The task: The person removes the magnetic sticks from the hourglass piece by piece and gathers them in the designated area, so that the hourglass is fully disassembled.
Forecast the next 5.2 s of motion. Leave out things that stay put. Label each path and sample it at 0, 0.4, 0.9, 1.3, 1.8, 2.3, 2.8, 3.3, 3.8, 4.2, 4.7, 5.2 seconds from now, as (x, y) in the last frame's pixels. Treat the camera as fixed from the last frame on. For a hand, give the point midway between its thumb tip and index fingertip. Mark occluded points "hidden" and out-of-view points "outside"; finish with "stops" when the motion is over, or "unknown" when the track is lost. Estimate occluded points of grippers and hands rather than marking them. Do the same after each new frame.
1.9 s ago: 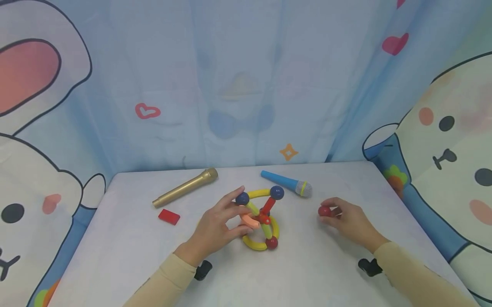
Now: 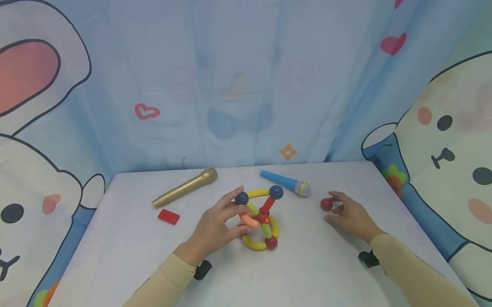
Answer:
pink curved magnetic stick: (249, 221) (249, 220) (249, 221) (249, 221) (248, 222) (249, 224) (250, 224) (252, 223) (252, 224) (241, 227) (234, 229) (220, 231)
left hand: (265, 219) (265, 219) (264, 219) (264, 220) (264, 221) (264, 222) (262, 217) (264, 217) (263, 221) (254, 222) (252, 230) (240, 229)
right hand: (338, 203) (322, 199) (287, 200) (280, 192) (273, 193) stops

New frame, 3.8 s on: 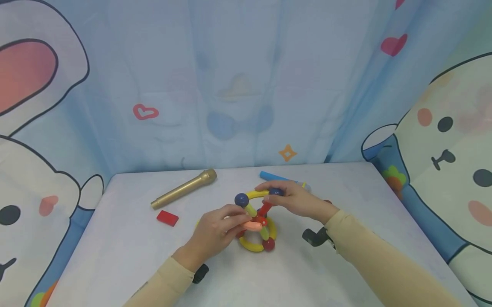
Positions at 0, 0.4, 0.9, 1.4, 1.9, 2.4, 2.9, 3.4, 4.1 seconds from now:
pink curved magnetic stick: (251, 226) (240, 229) (234, 230) (219, 233) (209, 239) (206, 240) hidden hidden hidden
left hand: (263, 222) (253, 224) (251, 231) (239, 231) (230, 234) (224, 238) (232, 225) (266, 200) (266, 201)
right hand: (273, 194) (273, 194) (272, 194) (273, 194) (273, 194) (273, 194) (273, 194) (273, 193) (283, 198)

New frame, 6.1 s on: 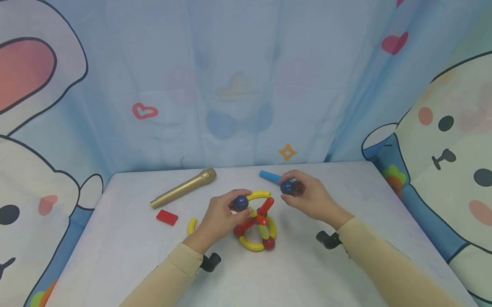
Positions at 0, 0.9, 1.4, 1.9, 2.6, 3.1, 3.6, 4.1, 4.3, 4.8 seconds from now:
blue magnetic ball: (288, 188) (337, 202) stops
right hand: (295, 189) (346, 201) (346, 201) (347, 201) (351, 200) (300, 195) (276, 223) (277, 209) (276, 208) (275, 202)

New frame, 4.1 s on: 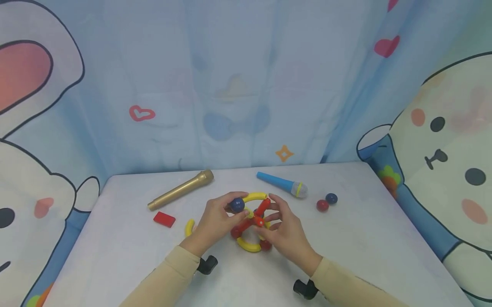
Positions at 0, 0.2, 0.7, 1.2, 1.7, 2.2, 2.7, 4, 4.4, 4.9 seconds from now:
yellow curved magnetic stick: (255, 196) (255, 196) (252, 193) (251, 192) (251, 194) (248, 195) (251, 192) (248, 190) stops
left hand: (262, 203) (262, 203) (261, 202) (261, 202) (261, 202) (262, 202) (255, 203) (253, 192) (256, 191) (257, 189)
right hand: (274, 210) (273, 208) (272, 202) (270, 201) (267, 191) (265, 199) (259, 209) (256, 211) stops

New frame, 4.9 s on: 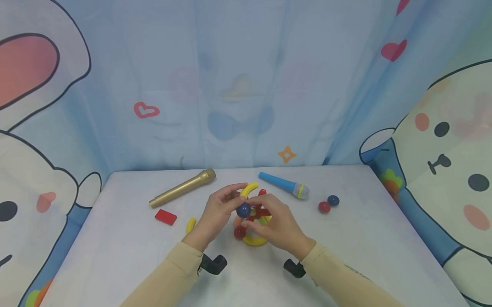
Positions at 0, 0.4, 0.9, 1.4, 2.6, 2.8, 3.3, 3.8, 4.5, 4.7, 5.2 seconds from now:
blue magnetic ball: (244, 210) (244, 209) (246, 207) (247, 206) (247, 204) (249, 202) (251, 201) (287, 192) (329, 206) (339, 211) (337, 217)
yellow curved magnetic stick: (249, 188) (247, 187) (244, 185) (244, 183) (243, 180) (238, 179) (240, 182) (229, 192) (212, 215) (210, 215) (211, 219)
left hand: (260, 190) (258, 190) (256, 189) (256, 188) (255, 186) (251, 185) (251, 186) (241, 195) (225, 218) stops
right hand: (259, 212) (258, 210) (259, 209) (261, 208) (261, 204) (261, 204) (264, 203) (297, 194) (339, 206) (349, 210) (348, 216)

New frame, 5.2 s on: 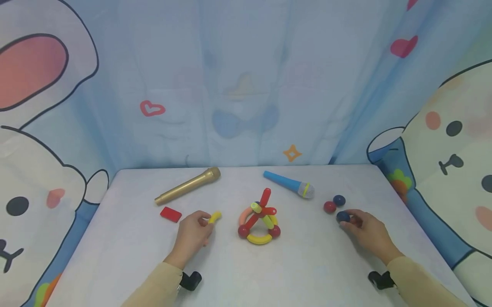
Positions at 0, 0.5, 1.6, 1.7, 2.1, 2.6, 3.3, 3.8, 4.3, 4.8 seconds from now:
red straight magnetic stick: (269, 211) (269, 211) (269, 211) (269, 211) (269, 211) (269, 211) (269, 212) (270, 211) (278, 204) (321, 227)
left hand: (227, 219) (227, 221) (229, 224) (230, 222) (234, 219) (258, 211) (276, 210) (276, 205) (275, 207) (275, 209)
right hand: (354, 217) (353, 215) (355, 214) (355, 215) (357, 216) (334, 208) (280, 213) (280, 213) (286, 207) (332, 228)

